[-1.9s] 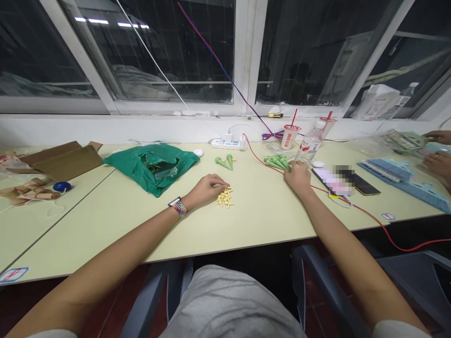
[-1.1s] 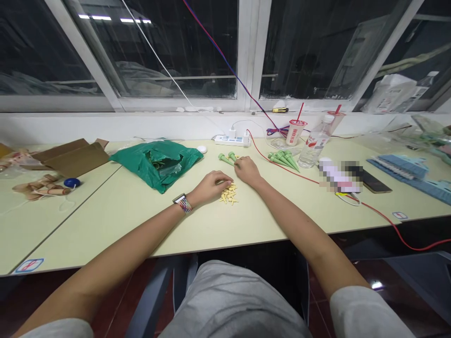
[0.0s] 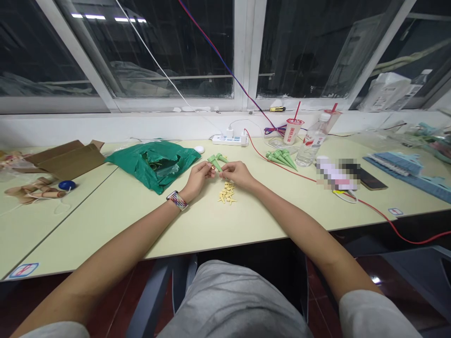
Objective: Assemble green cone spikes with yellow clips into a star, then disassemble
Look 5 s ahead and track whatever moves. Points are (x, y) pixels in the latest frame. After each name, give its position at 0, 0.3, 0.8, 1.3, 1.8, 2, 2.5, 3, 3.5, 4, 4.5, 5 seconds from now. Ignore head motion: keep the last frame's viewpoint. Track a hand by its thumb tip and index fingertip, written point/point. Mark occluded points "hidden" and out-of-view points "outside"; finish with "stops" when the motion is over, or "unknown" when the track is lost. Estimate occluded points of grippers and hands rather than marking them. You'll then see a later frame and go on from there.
green cone spike: (216, 164) (217, 161) (213, 157) (220, 154) (281, 160) (282, 162) (283, 161) (283, 161) hidden hidden hidden hidden
small yellow clip: (213, 169) (214, 166) (209, 164) (203, 162) (221, 178) hidden hidden hidden hidden hidden hidden hidden
left hand: (214, 163)/(213, 169) (216, 164)/(214, 169) (214, 161)/(212, 167) (208, 160)/(206, 167) (223, 176)/(224, 180) (223, 177)/(224, 181) (223, 177)/(223, 181) (223, 176)/(224, 181) (226, 181)/(229, 183) (221, 175)/(222, 176) (218, 165)/(215, 166) (217, 167)/(215, 168)
right hand: (220, 175)/(220, 175) (222, 172)/(222, 171) (219, 167)/(224, 166) (225, 163)/(225, 166) (288, 164)/(286, 163) (293, 167)/(291, 165) (297, 168)/(295, 167) (300, 170)/(295, 167) (281, 167)/(277, 166) (226, 162)/(223, 161) (218, 170)/(219, 168) (222, 170)/(222, 167)

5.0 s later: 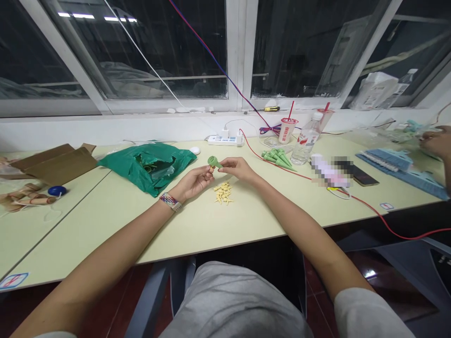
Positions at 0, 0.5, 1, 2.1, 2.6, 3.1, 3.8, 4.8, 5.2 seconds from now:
green cone spike: (214, 162) (215, 160) (215, 161) (282, 156) (283, 159) (283, 159) hidden hidden hidden
small yellow clip: (211, 169) (211, 168) (207, 167) (221, 183) hidden hidden hidden hidden hidden
left hand: (213, 168)/(211, 169) (212, 164)/(210, 165) (213, 168)/(211, 169) (222, 181)/(223, 184) (222, 181)/(223, 184) (222, 181)/(223, 184) (234, 197)/(241, 185) (211, 158)/(219, 162) (211, 157)/(216, 162)
right hand: (218, 171)/(218, 168) (215, 168)/(220, 170) (217, 168)/(219, 171) (287, 158)/(286, 158) (294, 164)/(290, 162) (296, 166)/(291, 161) (280, 162)/(275, 159) (212, 200)/(208, 186) (212, 191)/(204, 190)

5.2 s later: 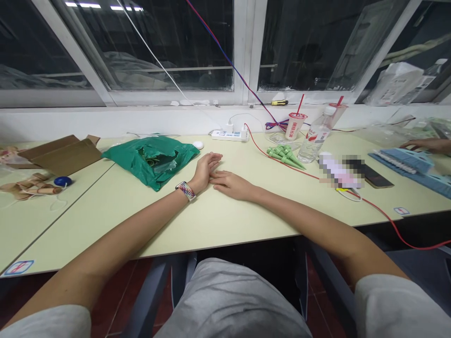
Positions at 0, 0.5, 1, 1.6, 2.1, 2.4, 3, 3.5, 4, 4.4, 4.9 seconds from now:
small yellow clip: hidden hidden hidden hidden hidden hidden hidden hidden (229, 178) (235, 169) (235, 170)
left hand: (214, 152)/(219, 157) (212, 153)/(218, 159) (217, 156)/(220, 163) (218, 156)/(220, 164) (218, 156)/(220, 164) (218, 157)/(220, 164) (220, 158)/(222, 165) (220, 158)/(222, 166) (220, 157)/(222, 165) (235, 171)/(232, 171) (233, 169)/(234, 169)
right hand: (214, 187)/(206, 186) (222, 177)/(217, 180) (232, 189)/(229, 188) (234, 188)/(227, 192) (233, 194)/(229, 196) (232, 194)/(230, 197) (233, 188)/(229, 189) (232, 192)/(231, 193) (234, 181)/(229, 183) (235, 169)/(235, 168) (233, 171)/(234, 173)

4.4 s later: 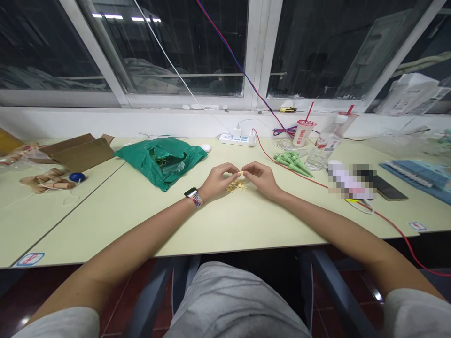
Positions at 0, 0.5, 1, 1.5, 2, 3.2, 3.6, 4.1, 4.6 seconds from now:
small yellow clip: (240, 174) (239, 174) (238, 176) (237, 176) (237, 176) (201, 187) hidden hidden hidden
small yellow clip: (242, 173) (243, 174) (243, 176) (244, 176) (244, 176) (287, 186) (290, 187) stops
left hand: (242, 174)/(239, 175) (240, 173)/(242, 172) (241, 175)/(238, 180) (241, 175)/(237, 178) (240, 175)/(237, 177) (200, 184)/(198, 186) (197, 188)/(196, 190) (188, 190)/(189, 190) (205, 191)/(207, 188)
right hand: (242, 172)/(242, 171) (240, 175)/(241, 176) (243, 178)/(245, 181) (244, 177)/(246, 179) (245, 177)/(247, 179) (289, 188)/(284, 186) (291, 188)/(287, 188) (295, 188)/(291, 187) (275, 188)/(272, 186)

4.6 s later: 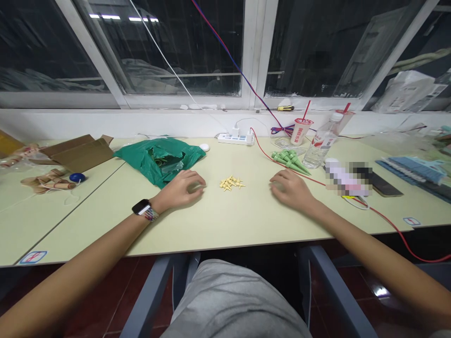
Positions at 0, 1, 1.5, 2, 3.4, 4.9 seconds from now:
left hand: (203, 190)/(206, 187) (227, 178)/(230, 178) (236, 183)/(240, 182) (234, 181)/(233, 179) (235, 182)/(234, 183) (233, 178)/(228, 186)
right hand: (273, 186)/(270, 184) (247, 184)/(246, 185) (237, 185)/(237, 184) (236, 180)/(239, 182) (239, 187)/(239, 189) (239, 183)/(239, 184)

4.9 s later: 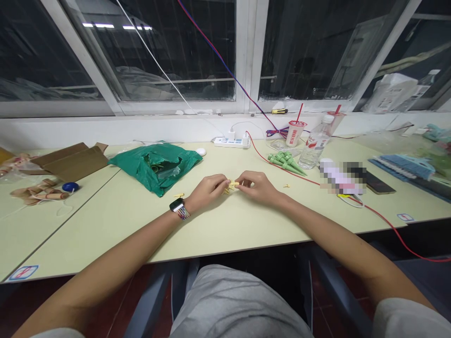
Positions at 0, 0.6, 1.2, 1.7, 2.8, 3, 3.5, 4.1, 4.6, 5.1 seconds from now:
small yellow clip: (231, 183) (193, 184) (180, 197) hidden hidden hidden hidden hidden (177, 195) (177, 195)
small yellow clip: (237, 184) (278, 196) (287, 192) hidden (293, 191) stops
left hand: (230, 181)/(226, 190) (194, 181)/(194, 183) (180, 196)/(177, 197) (186, 194)/(188, 194) (186, 194)/(190, 183) (186, 194)/(190, 184) (208, 189)/(213, 180) (222, 177)/(229, 176) (231, 184)/(232, 182) (230, 183)/(228, 189)
right hand: (236, 186)/(237, 187) (275, 196)/(275, 199) (290, 194)/(287, 193) (281, 190)/(274, 180) (305, 172)/(313, 165) (307, 172)/(318, 165) (249, 184)/(247, 183) (241, 180)/(237, 181) (231, 181)/(233, 180) (231, 187)/(233, 184)

